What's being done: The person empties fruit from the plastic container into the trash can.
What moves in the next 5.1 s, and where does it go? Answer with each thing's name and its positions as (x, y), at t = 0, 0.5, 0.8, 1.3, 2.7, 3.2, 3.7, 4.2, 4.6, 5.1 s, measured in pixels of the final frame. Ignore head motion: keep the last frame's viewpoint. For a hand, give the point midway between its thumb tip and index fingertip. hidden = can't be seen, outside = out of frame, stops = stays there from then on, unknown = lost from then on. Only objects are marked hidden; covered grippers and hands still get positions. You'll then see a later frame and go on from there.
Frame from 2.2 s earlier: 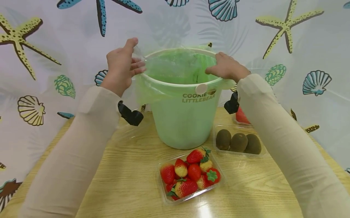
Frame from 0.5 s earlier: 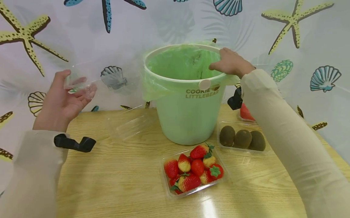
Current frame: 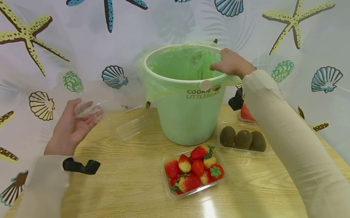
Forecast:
empty clear plastic container: (110, 101) (120, 123) (130, 131) (136, 140) (139, 141) stops
left hand: (87, 101) (94, 122) (102, 132) (111, 139) (110, 139) (108, 149) (118, 153) (121, 155) (121, 156) (128, 157)

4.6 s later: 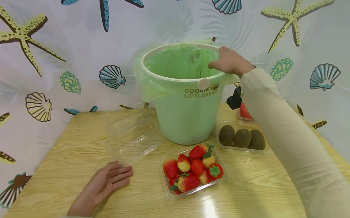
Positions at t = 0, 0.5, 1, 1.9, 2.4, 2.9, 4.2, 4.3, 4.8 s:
clear plastic strawberry container: (192, 171) (192, 171) (192, 171) (188, 172) (179, 171) (180, 171) (165, 160) (161, 158) (145, 150)
bunch of strawberries: (192, 169) (192, 169) (192, 169) (188, 169) (179, 168) (180, 168) (165, 157) (161, 155) (145, 147)
left hand: (119, 157) (126, 157) (149, 166) (153, 164) (146, 161) (144, 160) (133, 154) (130, 152) (115, 147)

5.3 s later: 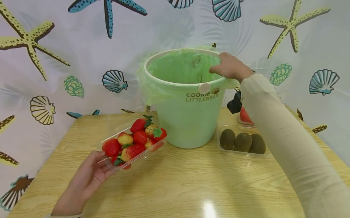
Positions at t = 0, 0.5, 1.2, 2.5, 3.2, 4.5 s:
clear plastic strawberry container: (134, 145) (123, 135) (109, 117) (97, 77) (114, 62) (156, 57)
bunch of strawberries: (134, 142) (123, 132) (110, 114) (98, 73) (115, 58) (156, 54)
left hand: (107, 146) (99, 138) (86, 120) (75, 87) (90, 71) (132, 55)

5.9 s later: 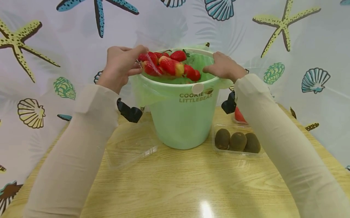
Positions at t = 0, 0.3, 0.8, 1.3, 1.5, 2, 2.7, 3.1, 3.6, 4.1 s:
clear plastic strawberry container: (163, 61) (163, 61) (167, 61) (166, 61) (166, 62) (165, 61) (166, 64) (168, 61) (165, 63) (148, 62)
bunch of strawberries: (167, 65) (163, 65) (166, 68) (173, 75) (173, 74) (174, 72) hidden hidden hidden hidden
left hand: (139, 55) (137, 55) (141, 56) (142, 57) (142, 57) (144, 58) (145, 59) (137, 56) (127, 56) (114, 61)

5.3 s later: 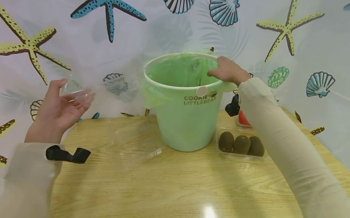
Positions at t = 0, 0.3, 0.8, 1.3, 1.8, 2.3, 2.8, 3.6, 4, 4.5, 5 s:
clear plastic strawberry container: (100, 87) (96, 97) (101, 121) (118, 136) (131, 145) (138, 156) (144, 165) (159, 178) (161, 179) stops
left hand: (76, 87) (69, 95) (72, 115) (89, 131) (104, 142) (113, 150) (117, 155) (131, 166) (134, 169) (131, 169) (129, 164)

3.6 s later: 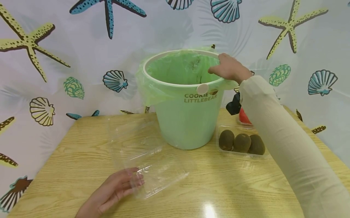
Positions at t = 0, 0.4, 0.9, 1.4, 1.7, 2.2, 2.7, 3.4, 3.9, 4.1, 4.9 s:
left hand: (131, 164) (135, 167) (131, 167) (130, 162) (126, 160) (123, 149) (123, 119) (133, 79) (145, 65) (152, 65) (157, 68)

